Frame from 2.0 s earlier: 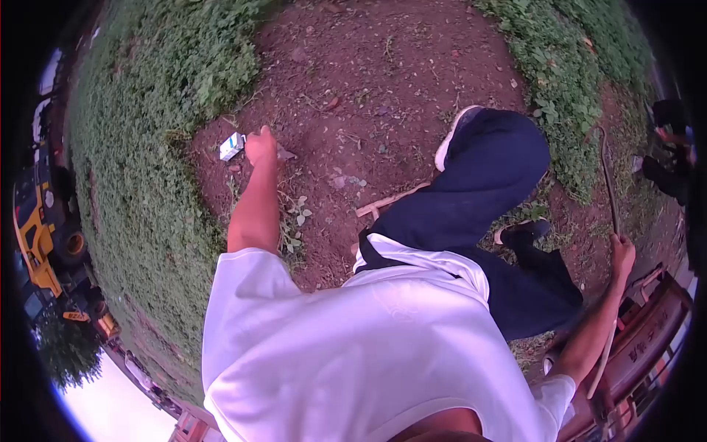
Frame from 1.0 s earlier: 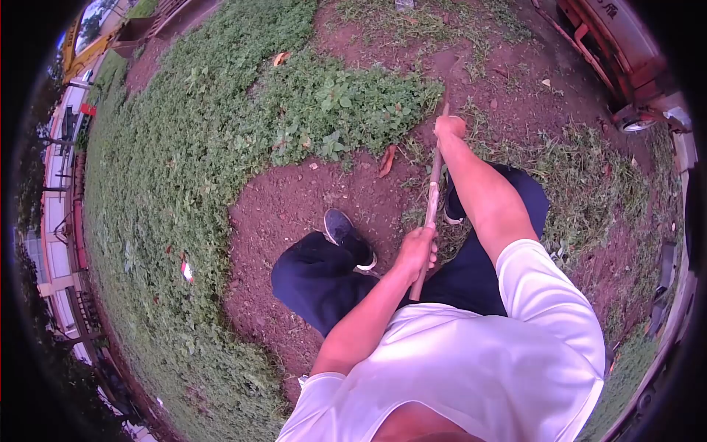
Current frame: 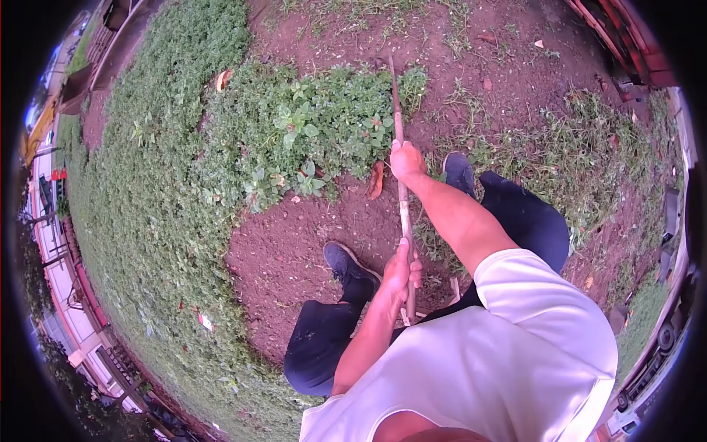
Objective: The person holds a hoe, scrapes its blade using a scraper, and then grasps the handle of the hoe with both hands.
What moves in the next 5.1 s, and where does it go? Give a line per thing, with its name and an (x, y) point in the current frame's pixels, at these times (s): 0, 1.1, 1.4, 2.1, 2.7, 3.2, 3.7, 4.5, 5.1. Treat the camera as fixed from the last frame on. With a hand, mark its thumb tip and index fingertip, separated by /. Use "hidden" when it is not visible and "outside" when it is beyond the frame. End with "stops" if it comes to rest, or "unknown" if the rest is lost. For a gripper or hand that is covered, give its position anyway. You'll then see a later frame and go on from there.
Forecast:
wooden-handled hoe: (401, 177) (429, 158) (430, 174) (429, 177) (424, 212) (429, 208) (432, 233) (451, 265) (420, 280)
left hand: (402, 248)/(414, 264) (431, 231)/(437, 250) (437, 241)/(439, 260) (427, 266)/(428, 282) (419, 302)/(420, 319) (425, 293)/(426, 308) (431, 304)/(432, 320) (434, 343)/(430, 348) (424, 354)/(423, 359)
right hand: (396, 142)/(403, 151) (423, 113)/(424, 125) (426, 128)/(425, 142) (426, 139)/(422, 156) (419, 185)/(416, 200) (423, 164)/(419, 180) (424, 196)/(423, 209) (454, 203)/(449, 221) (405, 219)/(407, 232)

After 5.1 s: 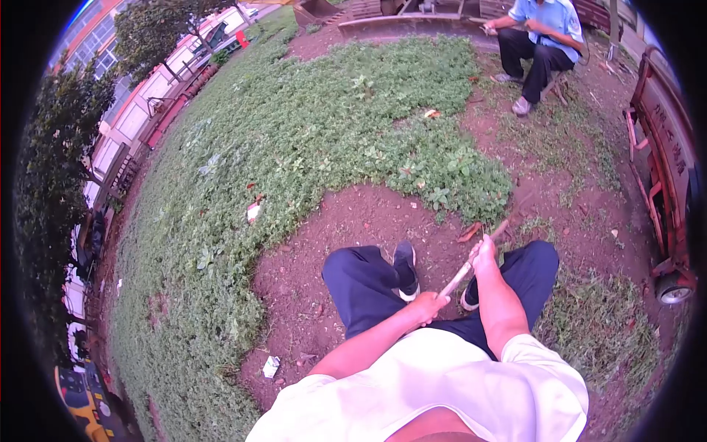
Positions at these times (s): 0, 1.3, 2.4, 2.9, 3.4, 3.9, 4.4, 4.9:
wooden-handled hoe: (477, 256) (482, 243) (463, 248) (441, 271) (486, 227) (457, 257) (472, 218) (466, 227)
left hand: (449, 298)/(439, 309) (458, 277)/(455, 291) (445, 272)/(441, 284) (405, 305)/(396, 319) (471, 252)/(465, 266) (426, 286)/(415, 298) (450, 240)/(448, 252) (439, 254)/(428, 262)
right hand: (486, 232)/(481, 240) (485, 228)/(481, 234) (470, 236)/(463, 252) (440, 265)/(436, 277) (492, 210)/(489, 223) (462, 247)/(456, 263) (485, 204)/(475, 213) (478, 214)/(472, 223)

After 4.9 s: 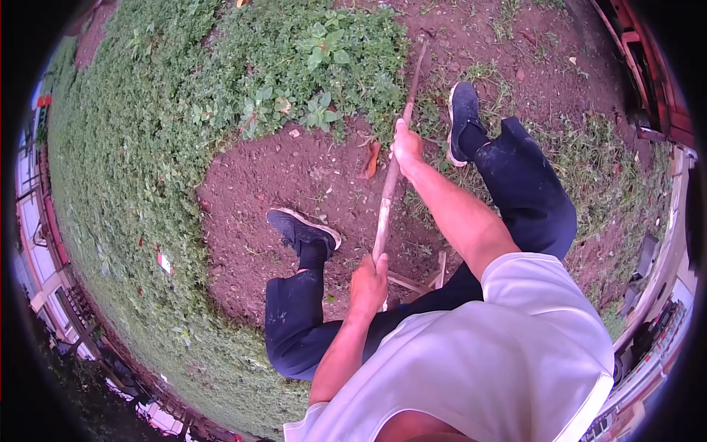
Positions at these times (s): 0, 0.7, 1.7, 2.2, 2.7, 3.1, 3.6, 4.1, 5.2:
wooden-handled hoe: (394, 166) (382, 267) (386, 256) (403, 190) (403, 204) (395, 236) (398, 212) (387, 210) (390, 128)
left hand: (384, 256)/(375, 266) (380, 364)/(382, 372) (381, 357)/(382, 365) (398, 274)/(401, 289) (398, 294)/(400, 311) (386, 334)/(389, 348) (395, 302)/(399, 317) (379, 302)/(382, 313) (399, 202)/(402, 215)
right hand: (398, 120)/(395, 137) (376, 240)/(381, 258) (382, 230)/(388, 246) (397, 132)/(398, 151) (399, 155)/(407, 174) (392, 205)/(397, 220) (395, 164)/(402, 182) (389, 158)/(392, 178) (387, 79)/(387, 99)

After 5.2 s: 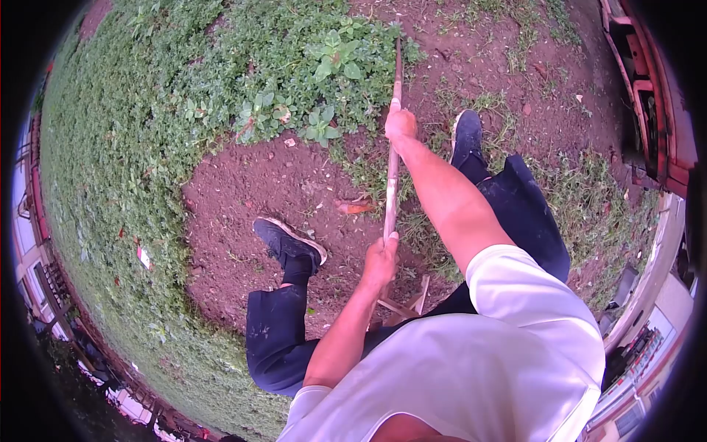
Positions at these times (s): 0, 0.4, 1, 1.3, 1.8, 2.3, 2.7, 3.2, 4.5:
wooden-handled hoe: (393, 155) (397, 192) (392, 231) (403, 161) (378, 164) (382, 230) (376, 272) (385, 252) (357, 202)
left hand: (396, 234)/(397, 248) (394, 286)/(397, 301) (383, 333)/(386, 344) (399, 245)/(398, 260) (383, 251)/(384, 266) (387, 322)/(387, 335) (377, 357)/(378, 368) (377, 352)/(378, 357) (363, 290)/(366, 305)
right hand: (396, 100)/(392, 120) (399, 147)/(389, 170) (393, 189)/(381, 209) (408, 97)/(395, 119) (380, 116)/(378, 139) (382, 173)/(383, 193) (375, 218)/(370, 242) (391, 205)/(381, 227) (354, 150)/(359, 170)

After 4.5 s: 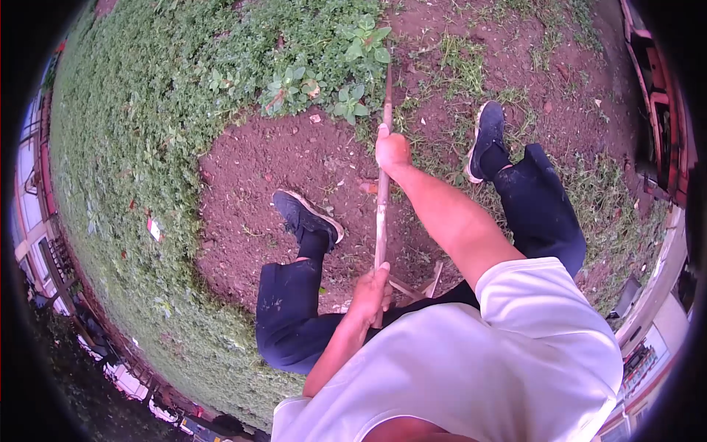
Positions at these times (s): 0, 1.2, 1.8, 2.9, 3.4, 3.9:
wooden-handled hoe: (384, 177) (391, 240) (422, 202) (418, 236) (537, 245) (559, 160)
left hand: (386, 264)/(387, 280) (389, 333)/(388, 341) (404, 300)/(402, 310) (421, 315)/(426, 322) (267, 330)/(281, 319) (250, 320)/(260, 312)
right hand: (384, 127)/(386, 148) (388, 183)/(383, 206) (433, 145)/(422, 167) (410, 194)/(404, 201) (598, 254)/(560, 226) (588, 161)/(565, 149)

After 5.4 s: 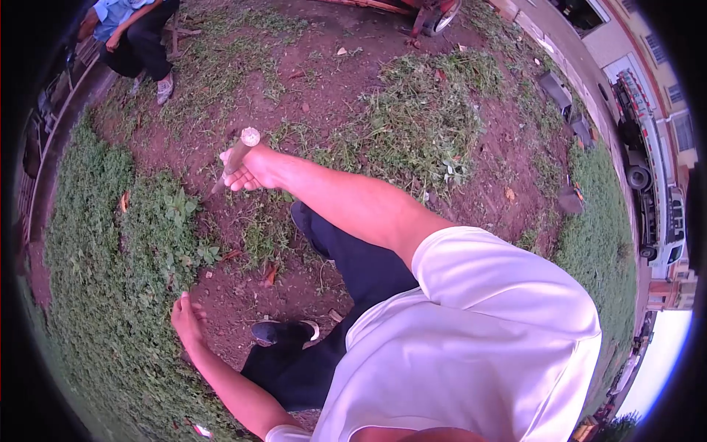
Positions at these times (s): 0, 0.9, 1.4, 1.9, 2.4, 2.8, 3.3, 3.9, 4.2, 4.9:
wooden-handled hoe: (234, 160) (243, 225) (270, 275) (283, 215) (270, 155) (266, 168) (423, 204) (320, 178) (327, 150) (346, 163)
left hand: (183, 291)/(192, 298) (162, 334)/(169, 331) (154, 335)/(166, 334) (157, 321)/(162, 318) (159, 320)/(166, 317) (171, 317)/(177, 318) (169, 300)/(175, 301) (175, 292)/(182, 296) (177, 287)/(182, 291) (177, 280)/(182, 285)
right hand: (227, 154)/(227, 170) (241, 231)/(246, 229) (277, 280)/(287, 270) (288, 214)/(298, 209) (268, 157)/(278, 155) (267, 174)/(269, 172) (424, 208)/(420, 200) (382, 205)/(383, 201) (327, 154)/(342, 167) (411, 212)/(417, 218)

